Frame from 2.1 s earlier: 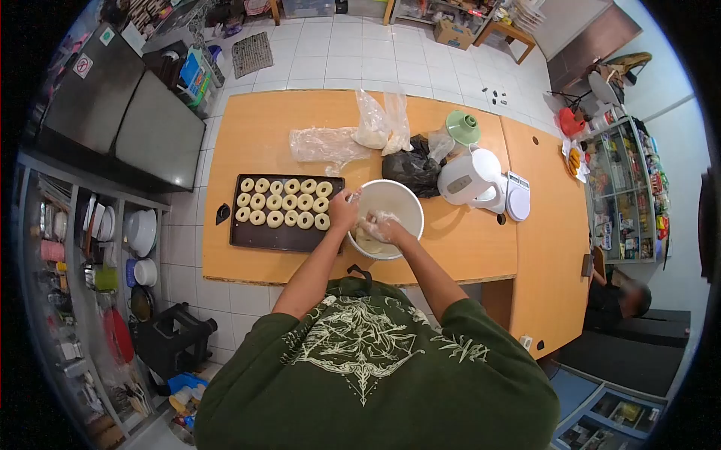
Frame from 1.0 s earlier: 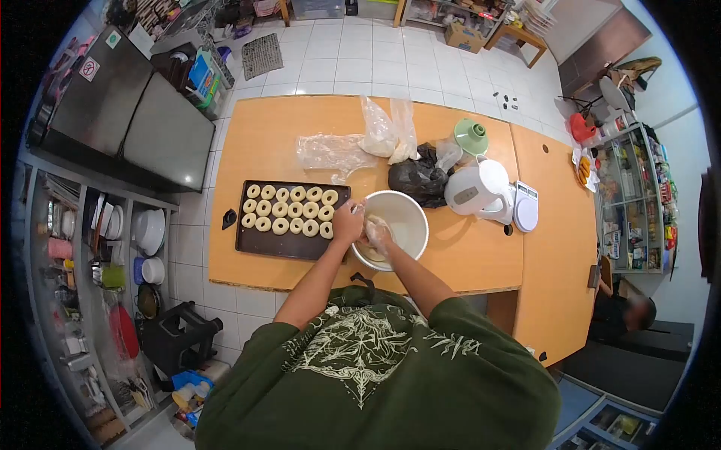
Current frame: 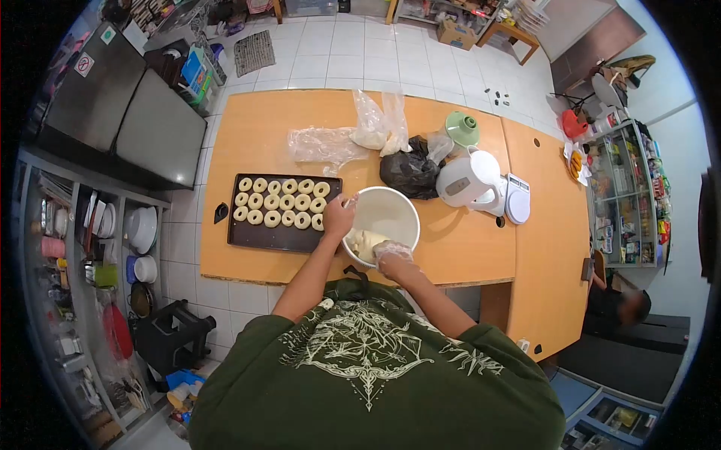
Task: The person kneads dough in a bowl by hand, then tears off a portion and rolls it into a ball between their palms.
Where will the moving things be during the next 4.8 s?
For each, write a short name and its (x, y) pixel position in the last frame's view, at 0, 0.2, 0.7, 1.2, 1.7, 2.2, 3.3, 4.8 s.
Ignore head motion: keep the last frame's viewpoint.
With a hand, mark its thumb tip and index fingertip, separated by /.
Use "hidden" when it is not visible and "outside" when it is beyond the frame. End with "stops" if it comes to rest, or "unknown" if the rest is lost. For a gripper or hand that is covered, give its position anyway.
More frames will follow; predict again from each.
large lump of dough: (367, 244) (363, 242) (364, 230) (371, 234) (369, 229) (374, 226) (369, 214) (374, 214)
right hand: (377, 259)/(378, 256) (373, 255)/(372, 251) (350, 239)/(357, 235) (378, 238)/(378, 229) (373, 242)/(386, 221) (376, 241)/(369, 220) (356, 212)/(359, 210) (353, 217)/(359, 201)

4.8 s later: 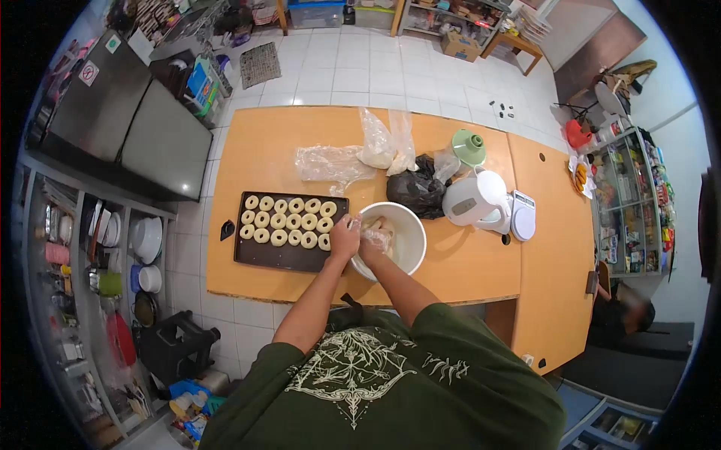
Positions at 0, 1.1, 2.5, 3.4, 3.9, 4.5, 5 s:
right hand: (360, 237)/(366, 221) (370, 244)/(374, 223) (378, 248)/(382, 239) (378, 251)/(386, 240) (363, 254)/(374, 221) (366, 241)/(378, 217) (376, 232)/(391, 217)

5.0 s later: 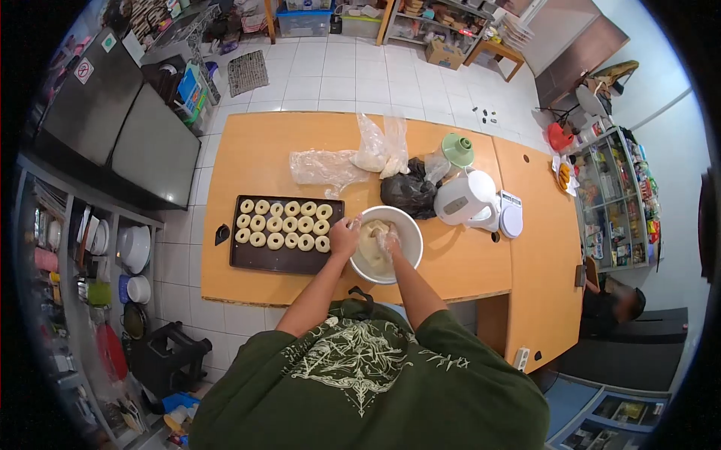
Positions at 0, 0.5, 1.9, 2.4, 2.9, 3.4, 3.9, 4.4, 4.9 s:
large lump of dough: (373, 243) (372, 246) (370, 253) (381, 261) (375, 254) (367, 252) (377, 262) (373, 250) (369, 246)
right hand: (372, 232)/(386, 218) (367, 245)/(372, 234) (369, 230)/(372, 221) (371, 257)/(374, 250) (365, 241)/(371, 239) (359, 229)/(364, 234) (371, 268)/(370, 254) (361, 247)/(366, 234) (372, 222)/(370, 224)

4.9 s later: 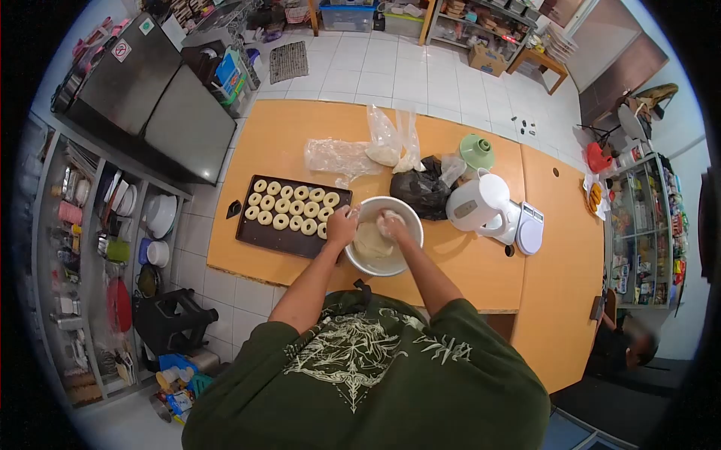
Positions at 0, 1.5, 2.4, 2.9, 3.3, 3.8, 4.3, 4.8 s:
large lump of dough: (372, 240) (364, 240) (361, 244) (367, 239) (367, 246) (364, 243) (366, 259) (362, 247)
right hand: (377, 215)/(376, 218) (367, 247)/(373, 247) (363, 246)/(370, 240) (349, 247)/(354, 243) (353, 239)/(353, 239) (366, 222)/(364, 218) (371, 271)/(371, 263) (355, 228)/(359, 223)

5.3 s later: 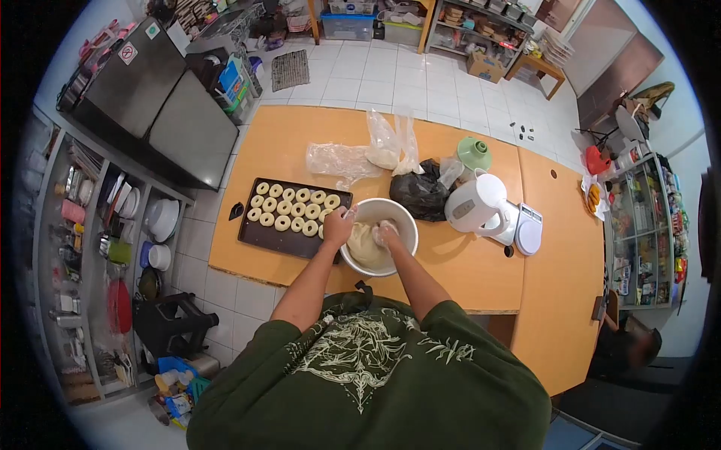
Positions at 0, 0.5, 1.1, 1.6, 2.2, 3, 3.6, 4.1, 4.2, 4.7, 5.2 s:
left hand: (357, 206)/(347, 217) (354, 206)/(346, 218) (354, 207)/(346, 218) (352, 203)/(345, 216) (353, 203)/(346, 215) (352, 205)/(345, 217) (350, 205)/(343, 215) (380, 238)/(380, 221) (377, 245)/(379, 228) stops
right hand: (371, 229)/(374, 226) (368, 245)/(368, 236) (355, 242)/(358, 240) (369, 213)/(368, 210) (358, 219)/(367, 215) (369, 252)/(368, 249) (363, 246)/(366, 244) (386, 238)/(386, 234) stops

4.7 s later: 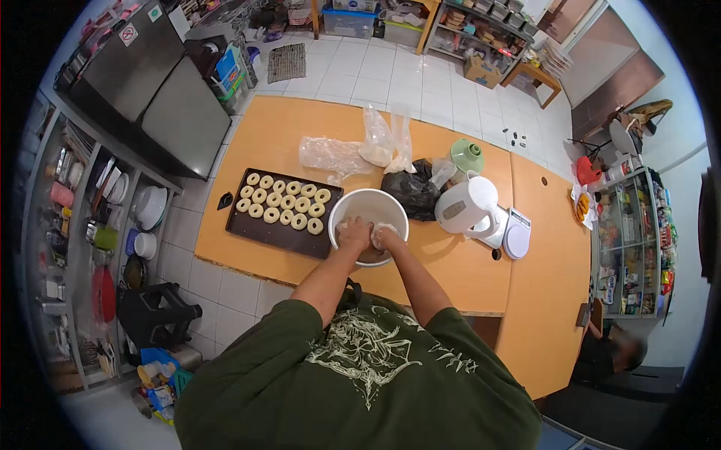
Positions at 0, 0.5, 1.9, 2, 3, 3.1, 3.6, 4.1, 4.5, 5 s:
small dough portion: hidden hidden (370, 223) (371, 224) (362, 223) (358, 222) (355, 210) (354, 206) (355, 200) (354, 197)
left hand: (371, 240)/(370, 226) (367, 236)/(372, 224) (370, 189)/(395, 200) (370, 191)/(395, 201) (364, 202)/(370, 207) (361, 205)/(366, 210) (351, 188)/(363, 207) (364, 182)/(370, 198) (359, 174)/(372, 181) (361, 178)/(367, 179)
right hand: (371, 238)/(373, 235) (372, 236)/(373, 234) (373, 214)/(375, 213) (369, 219)/(375, 218) (394, 207)/(389, 203) (391, 210)/(384, 207) (396, 201)/(383, 201) (393, 196)/(381, 195) (388, 196)/(374, 195) (396, 199)/(383, 194)

